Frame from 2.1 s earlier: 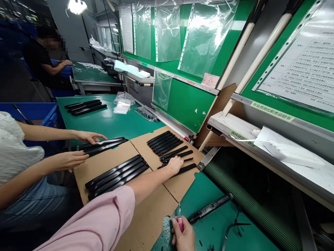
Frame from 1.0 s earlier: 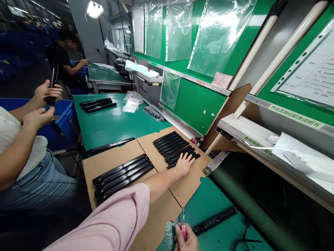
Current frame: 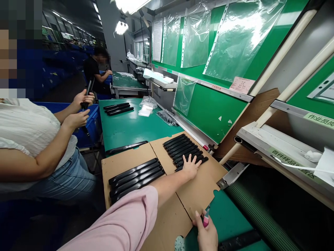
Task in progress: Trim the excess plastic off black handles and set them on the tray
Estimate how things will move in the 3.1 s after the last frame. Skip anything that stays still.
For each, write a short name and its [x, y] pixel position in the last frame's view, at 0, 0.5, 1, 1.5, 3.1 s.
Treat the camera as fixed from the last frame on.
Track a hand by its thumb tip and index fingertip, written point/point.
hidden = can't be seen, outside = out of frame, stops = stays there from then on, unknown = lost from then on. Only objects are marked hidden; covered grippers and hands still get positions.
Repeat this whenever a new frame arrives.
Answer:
pink-handled trimming knife: [206, 219] [203, 216] outside outside outside
long black plastic handle: [239, 241] [239, 241] [239, 241] outside outside
left hand: [197, 168]/[201, 161] [194, 163]/[198, 157] [223, 232]/[224, 224] outside outside/[210, 250]
right hand: [196, 208]/[202, 211] [195, 207]/[198, 206] outside outside outside

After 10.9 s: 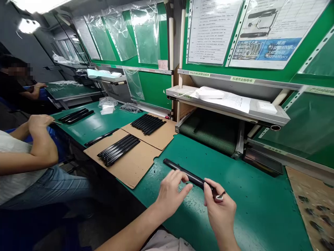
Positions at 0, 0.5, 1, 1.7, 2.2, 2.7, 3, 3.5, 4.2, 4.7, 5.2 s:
pink-handled trimming knife: [218, 196] [214, 181] [219, 184] [212, 205] [215, 183] [216, 186] [215, 186] [208, 181] [211, 182] [203, 190] [197, 183]
long black plastic handle: [189, 176] [192, 178] [189, 178] [190, 184] [198, 173] [195, 178] [195, 177] [180, 165] [199, 177] [188, 161] [185, 156]
left hand: [194, 184]/[191, 184] [197, 180]/[203, 175] [199, 185]/[205, 177] [196, 178]/[205, 177] [199, 172]/[205, 168] [200, 184]/[206, 177] [201, 185]/[204, 173] [192, 171]/[195, 167] [202, 183]/[202, 175] [195, 152]/[195, 152] [193, 154]/[190, 146]
right hand: [205, 186]/[204, 181] [218, 182]/[207, 173] [211, 179]/[208, 189] [222, 177]/[201, 180] [218, 183]/[207, 178] [213, 186]/[205, 175] [211, 184]/[204, 173] [207, 179]/[200, 169] [203, 181]/[202, 167] [192, 187]/[194, 171] [192, 189]/[190, 187]

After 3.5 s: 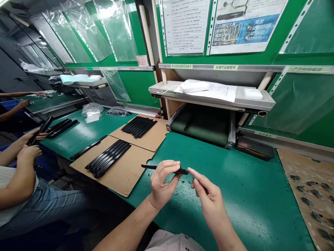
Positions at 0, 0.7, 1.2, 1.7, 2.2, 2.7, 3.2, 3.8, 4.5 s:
pink-handled trimming knife: [197, 181] [200, 182] [193, 192] [187, 185] [192, 190] [192, 194] [188, 189] [189, 182] [194, 173]
long black plastic handle: [166, 169] [187, 179] [177, 162] [171, 158] [172, 162] [169, 159] [171, 163] [164, 159] [135, 179]
left hand: [180, 174]/[181, 169] [191, 186]/[191, 176] [182, 152]/[183, 152] [180, 155]/[176, 146] [181, 159]/[177, 149] [176, 153]/[173, 146] [170, 149]/[177, 151] [171, 153]/[170, 159] [172, 162]/[167, 168]
right hand: [195, 181]/[189, 170] [192, 182]/[190, 168] [181, 191]/[183, 173] [181, 193]/[181, 190] [168, 200]/[183, 196] [166, 206]/[182, 206] [182, 192]/[179, 186] [176, 181]/[184, 189] [190, 171]/[189, 165]

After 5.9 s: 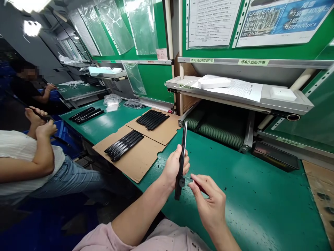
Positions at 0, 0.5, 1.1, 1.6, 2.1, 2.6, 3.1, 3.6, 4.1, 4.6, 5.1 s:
pink-handled trimming knife: [198, 185] [207, 163] [226, 149] [214, 175] [207, 183] [216, 175] [204, 168] [206, 182] [193, 180] [187, 187] [198, 178]
long black plastic handle: [182, 161] [187, 171] [193, 178] [186, 167] [184, 171] [190, 171] [189, 168] [191, 155] [174, 155] [173, 153] [179, 160]
left hand: [181, 144]/[186, 155] [190, 152]/[192, 167] [206, 184]/[197, 182] [186, 168]/[182, 171] [184, 173]/[180, 175] [191, 183]/[188, 183] [191, 180]/[190, 180] [174, 146]/[174, 142] [173, 139]/[179, 143] [173, 139]/[178, 143] [177, 143]/[183, 150]
right hand: [193, 185]/[191, 176] [204, 163]/[202, 155] [217, 149]/[211, 148] [211, 177]/[212, 183] [193, 196]/[211, 191] [196, 171]/[205, 177] [193, 166]/[200, 174] [194, 176]/[195, 181] [171, 189]/[182, 181] [185, 195]/[182, 190] [192, 177]/[190, 171]

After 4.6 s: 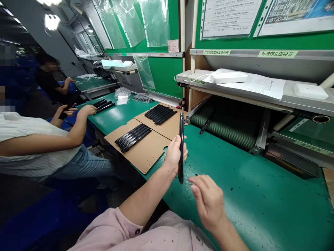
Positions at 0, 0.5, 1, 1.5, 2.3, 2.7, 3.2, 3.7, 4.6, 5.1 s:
pink-handled trimming knife: [194, 183] [205, 175] [220, 144] [234, 151] [230, 164] [198, 170] [191, 173] [193, 170] [195, 182] [197, 178]
long black plastic handle: [181, 148] [187, 156] [194, 164] [197, 166] [191, 168] [159, 137] [175, 152] [182, 154] [186, 154] [185, 156]
left hand: [181, 134]/[186, 138] [186, 138]/[192, 146] [194, 148]/[201, 159] [200, 151]/[206, 164] [204, 162]/[207, 154] [158, 131]/[167, 134] [179, 135]/[182, 144] [184, 139]/[189, 148] [188, 137]/[198, 145] [185, 138]/[194, 144]
right hand: [192, 191]/[188, 186] [199, 173]/[198, 168] [215, 143]/[217, 138] [225, 147]/[225, 142] [247, 136]/[231, 141] [199, 167]/[189, 166] [188, 176]/[185, 166] [194, 165]/[187, 170] [192, 182]/[188, 186] [194, 178]/[194, 177]

